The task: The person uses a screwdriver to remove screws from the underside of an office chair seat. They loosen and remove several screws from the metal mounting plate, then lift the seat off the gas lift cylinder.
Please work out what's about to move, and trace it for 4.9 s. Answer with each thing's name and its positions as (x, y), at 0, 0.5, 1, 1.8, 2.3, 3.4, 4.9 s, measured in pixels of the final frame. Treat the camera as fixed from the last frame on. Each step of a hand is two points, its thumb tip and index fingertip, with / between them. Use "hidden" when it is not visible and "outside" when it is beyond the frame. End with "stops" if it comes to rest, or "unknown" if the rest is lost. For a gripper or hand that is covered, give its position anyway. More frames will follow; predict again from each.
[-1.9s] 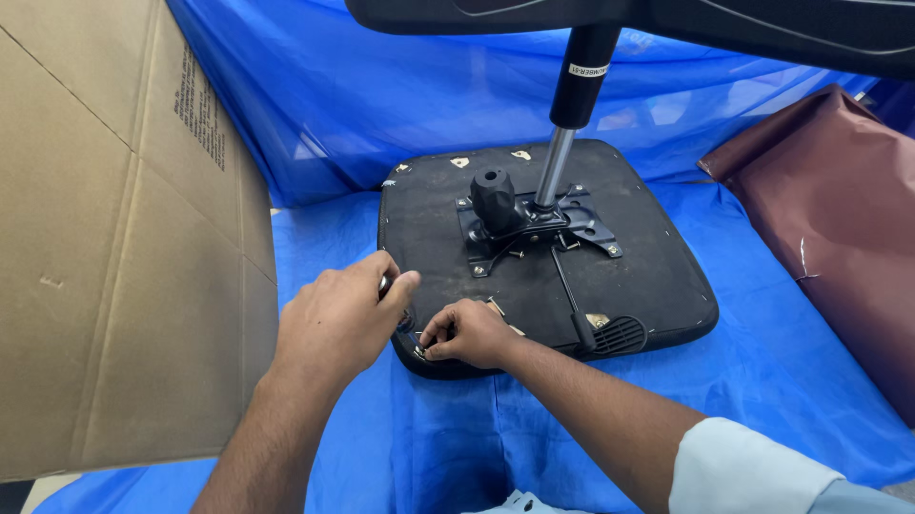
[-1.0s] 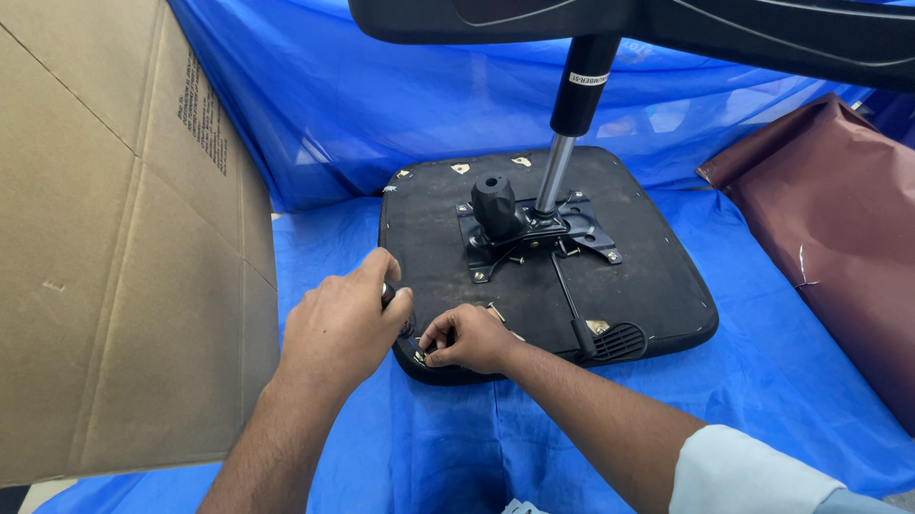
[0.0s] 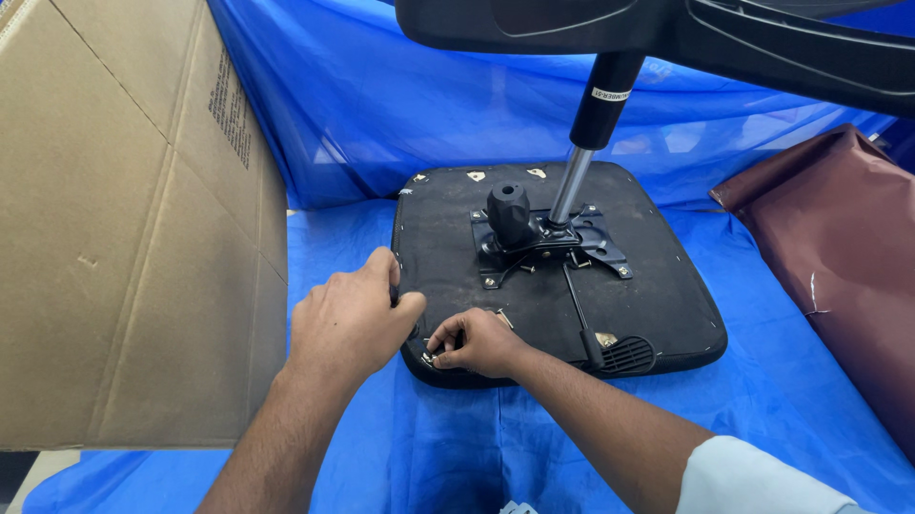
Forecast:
left hand: (404, 299)/(385, 286) (406, 284)/(378, 290) (414, 274)/(393, 293) (416, 287)/(404, 293) (407, 293)/(396, 287) (407, 295)/(393, 295) (411, 299)/(399, 301)

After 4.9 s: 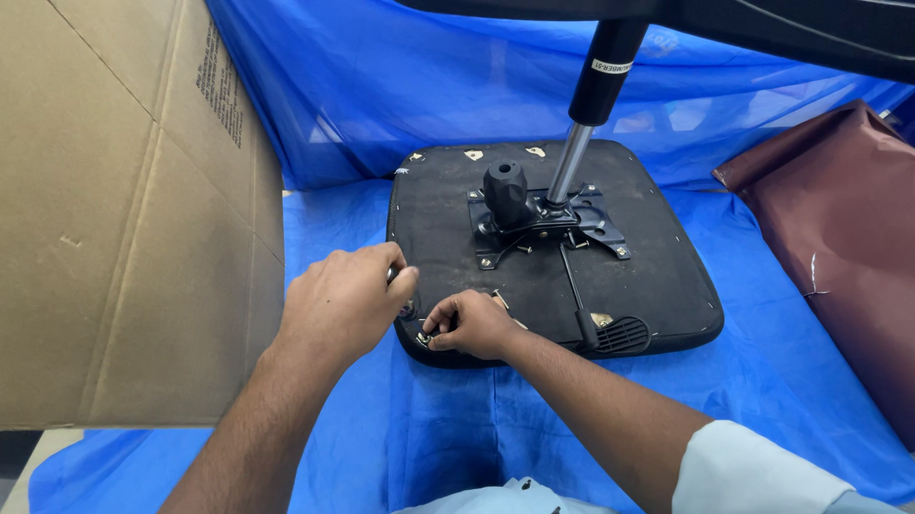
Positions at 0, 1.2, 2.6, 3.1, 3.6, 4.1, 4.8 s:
screwdriver with patterned handle: (393, 277) (470, 292) stops
small metal screw: hidden hidden hidden (458, 275) (412, 214) hidden hidden
left hand: (406, 277)/(394, 279) (463, 317)/(451, 272) (466, 282)/(463, 282) (459, 273)/(455, 274) (410, 216)/(413, 211) (398, 150)/(400, 146) (405, 163)/(406, 161)
right hand: (431, 350)/(428, 335) (505, 313)/(510, 296) (572, 82)/(584, 82) (565, 87)/(596, 86) (567, 91)/(609, 80) (565, 92)/(581, 86) (555, 93)/(565, 94)

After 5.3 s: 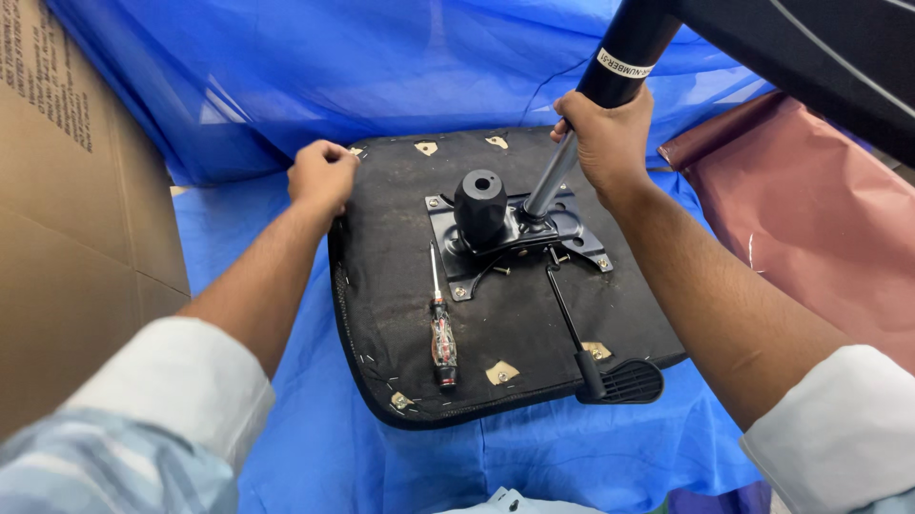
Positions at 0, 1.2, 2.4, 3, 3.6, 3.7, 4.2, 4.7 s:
screwdriver with patterned handle: (442, 331) (298, 167) (318, 96) (327, 101) (331, 111) stops
left hand: (351, 158)/(349, 162) (306, 160)/(297, 158) (329, 74)/(312, 89) (329, 79)/(319, 97) (330, 80)/(309, 82) (330, 90)/(309, 98) (327, 98)/(306, 75) (341, 79)/(314, 64)
right hand: (561, 98)/(574, 100) (426, 301)/(437, 268) (416, 337)/(424, 292) (416, 333)/(424, 291) stops

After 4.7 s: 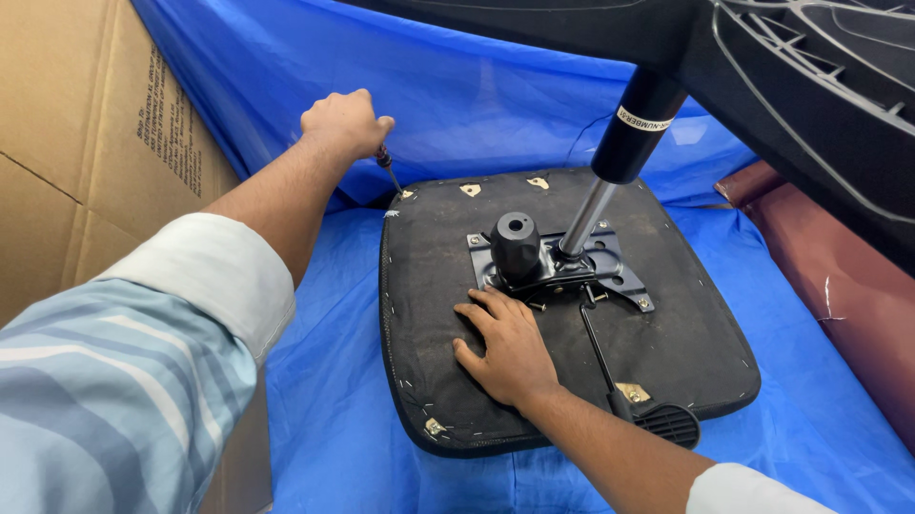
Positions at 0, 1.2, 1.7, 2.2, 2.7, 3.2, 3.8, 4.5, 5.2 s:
left hand: (386, 125)/(363, 114) (393, 125)/(375, 111) (396, 134)/(378, 112) (388, 126)/(368, 112) (392, 123)/(371, 110) (399, 133)/(384, 113) (392, 125)/(373, 122) (396, 119)/(377, 110) (379, 136)/(367, 119)

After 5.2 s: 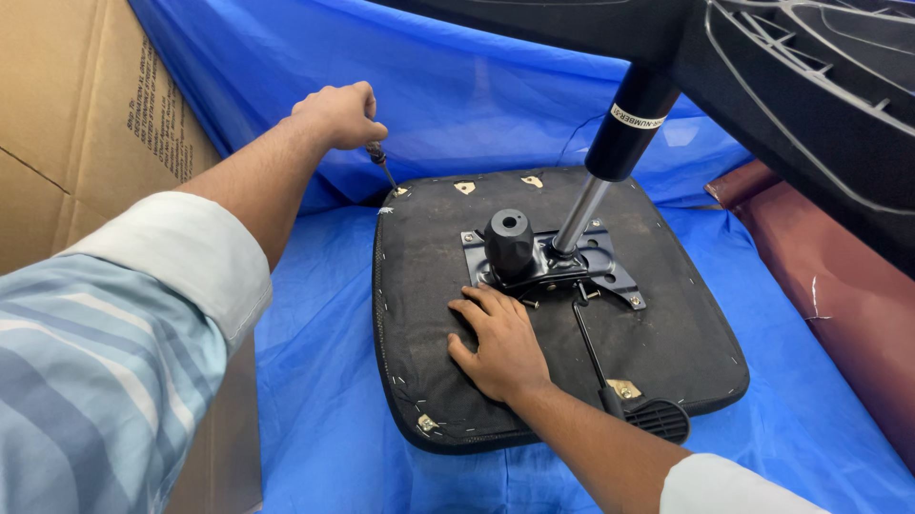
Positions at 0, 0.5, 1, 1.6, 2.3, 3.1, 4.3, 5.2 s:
left hand: (376, 134)/(363, 116) (381, 126)/(364, 114) (389, 121)/(371, 113) (385, 126)/(364, 109) (381, 139)/(368, 114) (384, 129)/(371, 121) (382, 136)/(370, 116) (388, 120)/(373, 109)

